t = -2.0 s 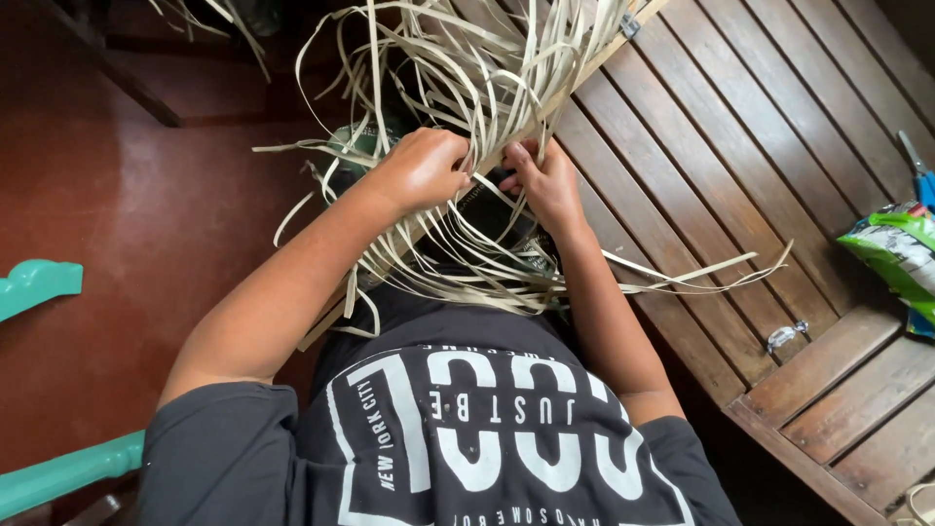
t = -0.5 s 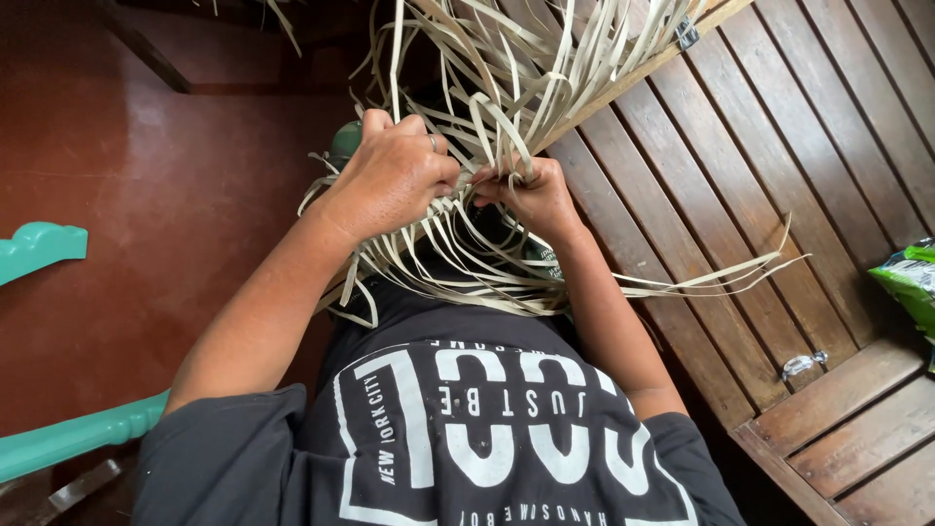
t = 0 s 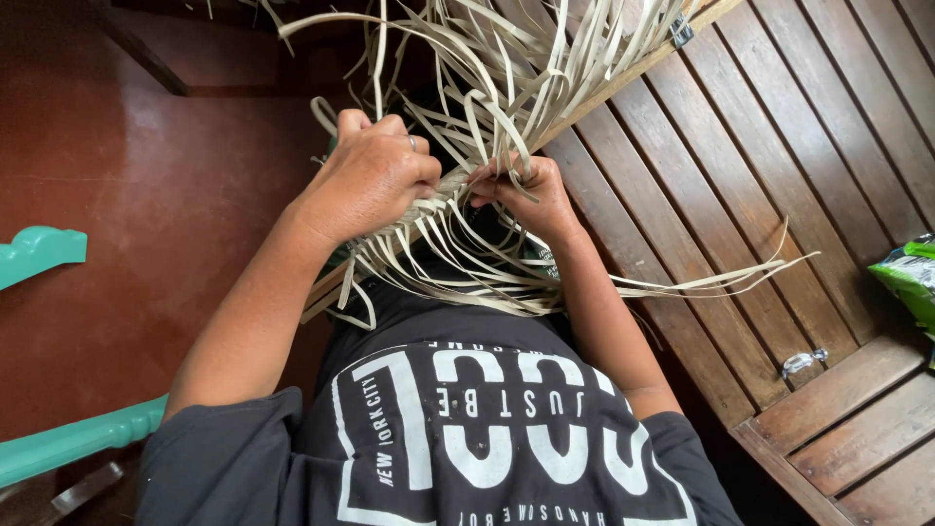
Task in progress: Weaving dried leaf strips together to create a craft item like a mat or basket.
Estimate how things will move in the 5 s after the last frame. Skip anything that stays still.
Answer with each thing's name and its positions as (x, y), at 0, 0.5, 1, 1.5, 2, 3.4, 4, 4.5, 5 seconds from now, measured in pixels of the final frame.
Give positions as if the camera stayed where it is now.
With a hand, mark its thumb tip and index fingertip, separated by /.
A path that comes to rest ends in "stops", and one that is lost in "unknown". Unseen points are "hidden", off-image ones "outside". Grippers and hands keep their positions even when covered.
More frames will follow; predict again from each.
dried leaf strip weaving clamped between wooden sticks: (501, 158) (507, 159) (512, 157) (511, 155) (514, 152) stops
left hand: (436, 191)/(426, 195) (478, 188)/(465, 186) (473, 174)/(470, 189) (471, 177)/(472, 192) (478, 172)/(473, 184) (490, 168)/(487, 176) (495, 161)/(488, 170) (494, 134)/(503, 155) (508, 21)/(478, 29)
right hand: (471, 186)/(473, 178) (500, 162)/(505, 144) (493, 168)/(499, 163) (548, 132)/(552, 136) (542, 203)/(554, 186) (507, 156)/(518, 159) (582, 219)/(581, 219) (552, 223)/(532, 209) (562, 247)/(564, 240)

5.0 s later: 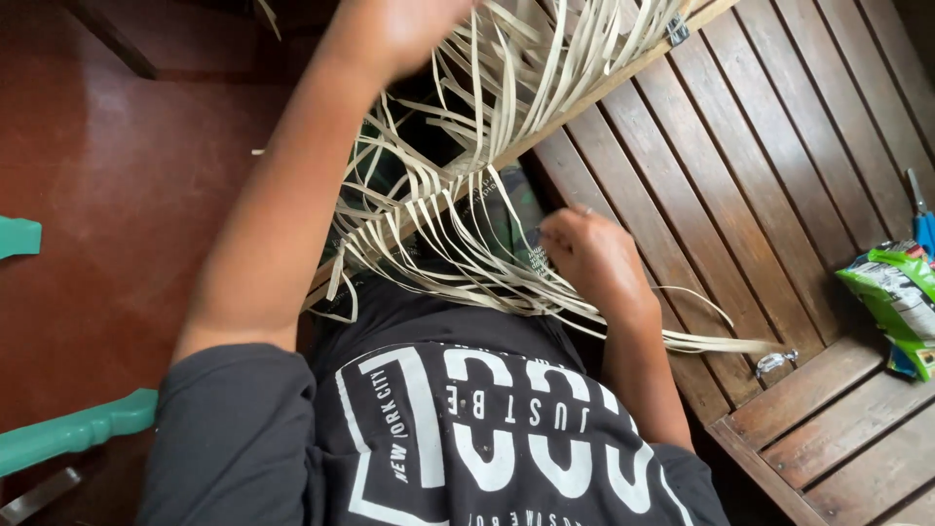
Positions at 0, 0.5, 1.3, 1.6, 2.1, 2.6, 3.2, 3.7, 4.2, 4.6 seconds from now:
left hand: (504, 20)/(472, 26) (435, 176)/(437, 180) (329, 118)/(334, 123) (395, 145)/(362, 103) (478, 161)/(476, 166) (479, 169)/(481, 172) (473, 150)/(478, 177) (485, 148)/(468, 131) (478, 148)/(466, 133) (476, 166)/(470, 130)
right hand: (549, 249)/(550, 243) (478, 178)/(482, 137) (467, 174)/(468, 140) (500, 164)/(507, 141) (495, 167)/(495, 166) (594, 83)/(590, 95) (531, 162)/(528, 170) (504, 174)/(502, 167) (488, 159)/(491, 146) (488, 161)/(498, 168)

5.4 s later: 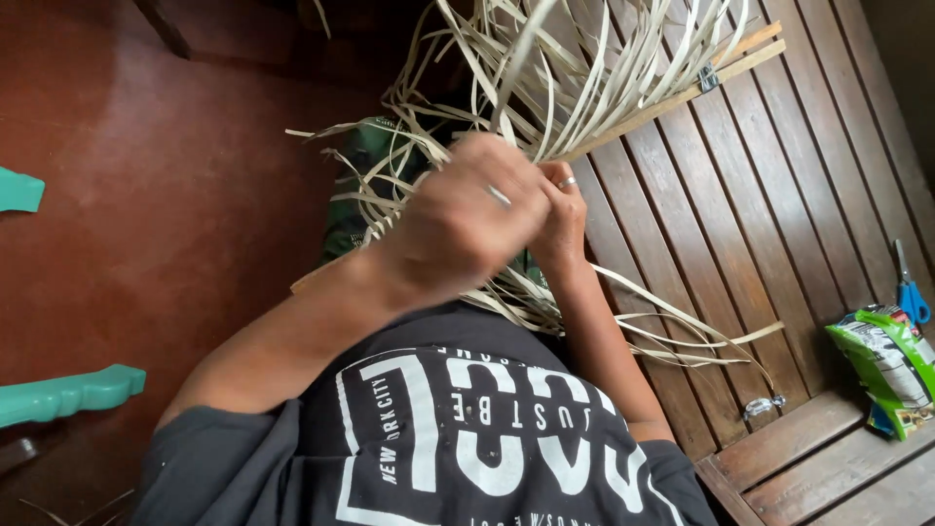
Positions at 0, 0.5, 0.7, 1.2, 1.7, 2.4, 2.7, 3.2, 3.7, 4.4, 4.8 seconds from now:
left hand: (529, 185)/(533, 178) (498, 214)/(488, 173) (423, 105)/(428, 103) (484, 178)/(482, 166) (498, 189)/(485, 198) (499, 193)/(491, 202) (495, 184)/(484, 202) (496, 158)/(492, 179) (503, 190)/(497, 191) (501, 192)/(500, 180) (504, 188)/(507, 198)
right hand: (528, 191)/(521, 189) (523, 192)/(518, 192) (512, 191)/(517, 187) (509, 188)/(509, 180) (529, 192)/(509, 206) (525, 206)/(529, 201) (512, 186)/(523, 183) (509, 255)/(528, 247) (556, 215)/(570, 214) (624, 189)/(635, 184) (535, 168)/(536, 174)

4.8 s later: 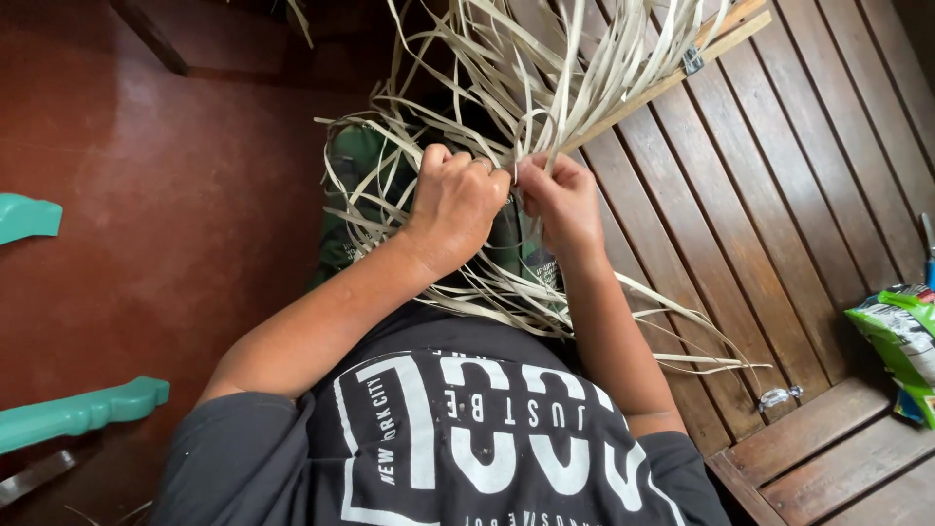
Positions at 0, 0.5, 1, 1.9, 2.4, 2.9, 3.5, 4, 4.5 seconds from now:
left hand: (487, 188)/(490, 198) (494, 185)/(490, 196) (492, 181)/(493, 190) (492, 177)/(501, 174) (496, 172)/(492, 192) (499, 172)/(493, 176) (500, 174)/(508, 179) (506, 169)/(515, 182) (504, 181)/(503, 187)
right hand: (518, 166)/(520, 171) (543, 244)/(546, 232) (516, 186)/(516, 190) (525, 163)/(529, 160) (534, 221)/(539, 205) (508, 190)/(509, 185) (549, 170)/(560, 157) (525, 170)/(537, 171) (605, 189)/(613, 171)

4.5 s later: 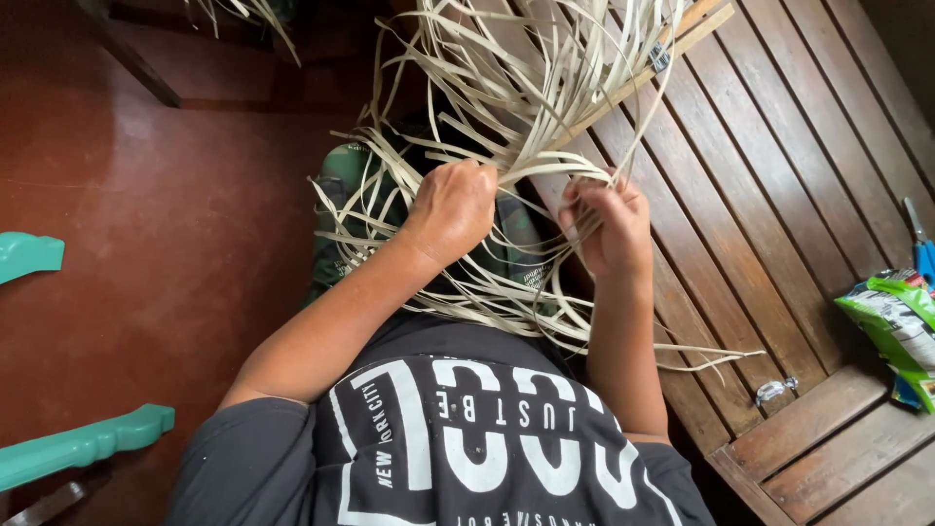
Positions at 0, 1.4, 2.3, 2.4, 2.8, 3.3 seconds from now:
dried leaf strip weaving clamped between wooden sticks: (511, 175) (499, 180) (489, 177) (487, 179) (495, 181) (498, 180)
left hand: (485, 193)/(484, 198) (452, 181)/(456, 189) (351, 138)/(351, 156) (312, 121)/(318, 140) (461, 208)/(451, 209) (454, 182)/(466, 177)
right hand: (583, 195)/(589, 177) (508, 235)/(511, 215) (469, 202)/(474, 151) (467, 204)/(465, 160) (504, 188)/(500, 170) (490, 192)/(484, 180)

